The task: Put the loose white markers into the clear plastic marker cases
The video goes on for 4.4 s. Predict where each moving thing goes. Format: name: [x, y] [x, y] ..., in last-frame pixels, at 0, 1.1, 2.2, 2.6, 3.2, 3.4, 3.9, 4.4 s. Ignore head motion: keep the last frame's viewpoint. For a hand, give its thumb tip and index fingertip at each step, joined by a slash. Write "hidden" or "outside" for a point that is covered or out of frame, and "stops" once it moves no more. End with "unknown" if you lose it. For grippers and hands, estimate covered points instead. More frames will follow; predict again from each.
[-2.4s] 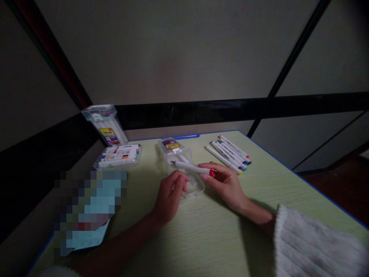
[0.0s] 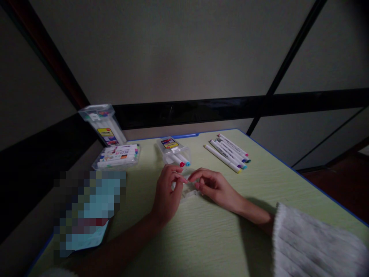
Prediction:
left hand: [182, 178]/[183, 175] [195, 189]/[190, 168] [195, 189]/[192, 167] [188, 187]/[194, 185] [198, 203]/[204, 208] stops
right hand: [194, 184]/[189, 184] [195, 185]/[192, 188] [195, 184]/[194, 187] [198, 182]/[195, 186] [219, 161]/[213, 159] [224, 157]/[223, 155] [222, 159]/[227, 155] [222, 160]/[225, 158]

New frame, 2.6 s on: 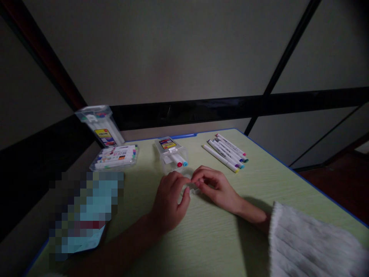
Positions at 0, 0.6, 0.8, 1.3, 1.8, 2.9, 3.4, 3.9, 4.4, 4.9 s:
white marker with yellow ends: [219, 158] [219, 158] [219, 158] [219, 158] [218, 158] [206, 156] [208, 159] [202, 173] [213, 181] [213, 184]
left hand: [186, 188]/[191, 185] [195, 203]/[201, 208] [195, 203]/[201, 208] [195, 203]/[201, 209] [195, 203]/[201, 208] [195, 203]/[201, 209] [194, 200]/[200, 204] [191, 192]/[189, 189] [196, 193]/[194, 195] [203, 204]/[199, 200]
right hand: [195, 182]/[192, 186] [216, 161]/[211, 159] [221, 157]/[221, 155] [220, 159]/[224, 155] [219, 159]/[223, 158] [207, 155]/[206, 163] [208, 160]/[206, 163] [200, 176]/[200, 172] [203, 176]/[205, 183] [200, 179]/[205, 190]

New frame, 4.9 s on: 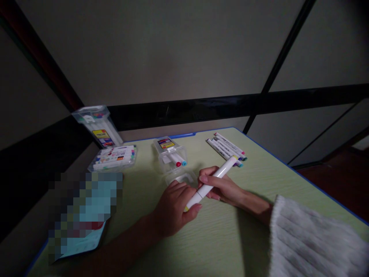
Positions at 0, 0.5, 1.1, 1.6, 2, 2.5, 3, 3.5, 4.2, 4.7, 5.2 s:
white marker with yellow ends: [210, 183] [211, 184] [208, 183] [202, 175] [201, 175] [200, 170] [199, 175] [198, 177] [199, 178] [198, 180] [197, 176]
left hand: [202, 203]/[199, 200] [199, 202]/[198, 204] [194, 197]/[195, 202] [187, 190]/[190, 195] [187, 190]/[189, 193] [186, 187]/[189, 182] [190, 189]/[193, 180] [192, 191]/[194, 179] [192, 191]/[196, 183] [191, 192]/[196, 183] [189, 188]/[192, 182]
right hand: [199, 178]/[204, 189] [200, 182]/[208, 190] [198, 178]/[206, 188] [208, 169]/[201, 167] [219, 153]/[204, 162] [214, 156]/[205, 159] [215, 154]/[201, 162] [216, 154]/[206, 163] [218, 154]/[207, 164] [218, 154]/[206, 166] [217, 154]/[203, 161]

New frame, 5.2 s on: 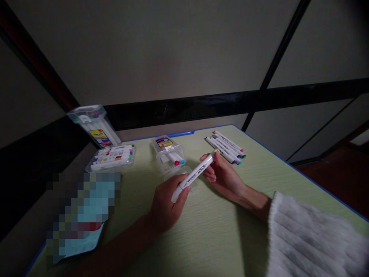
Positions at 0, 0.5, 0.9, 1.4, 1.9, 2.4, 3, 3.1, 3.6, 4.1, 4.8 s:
right hand: [214, 151]/[201, 159] [213, 151]/[204, 161] [212, 151]/[202, 158] [215, 148]/[201, 159] [217, 147]/[203, 162] [218, 149]/[203, 163] [215, 147]/[200, 159] [215, 147]/[200, 158] [213, 150]/[206, 153] [212, 150]/[204, 157] [211, 151]/[200, 159]

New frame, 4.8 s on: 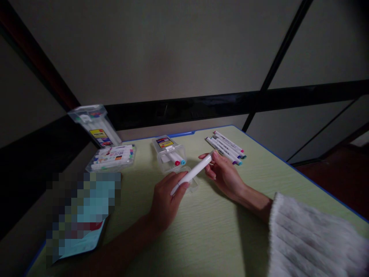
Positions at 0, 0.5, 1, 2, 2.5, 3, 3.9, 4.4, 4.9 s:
white marker with yellow ends: [193, 173] [194, 174] [194, 174] [198, 169] [200, 171] [199, 171] [198, 167] stops
right hand: [212, 151]/[201, 160] [214, 151]/[203, 164] [214, 151]/[203, 162] [221, 144]/[210, 155] [221, 143]/[212, 157] [221, 143]/[212, 157] [220, 144]/[209, 154] [221, 144]/[209, 151] [221, 143]/[212, 155]

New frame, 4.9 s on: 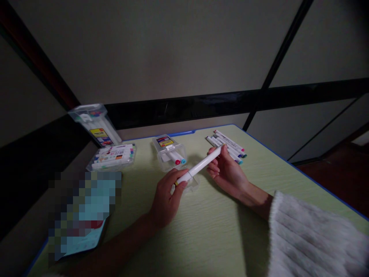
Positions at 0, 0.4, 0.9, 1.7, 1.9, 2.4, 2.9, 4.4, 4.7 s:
left hand: [185, 180]/[191, 173] [184, 180]/[189, 173] [183, 178]/[187, 169] [184, 179]/[188, 166] [184, 177]/[188, 166] [185, 179]/[190, 173] [184, 180]/[191, 174] [182, 177]/[187, 168] [180, 177]/[187, 166]

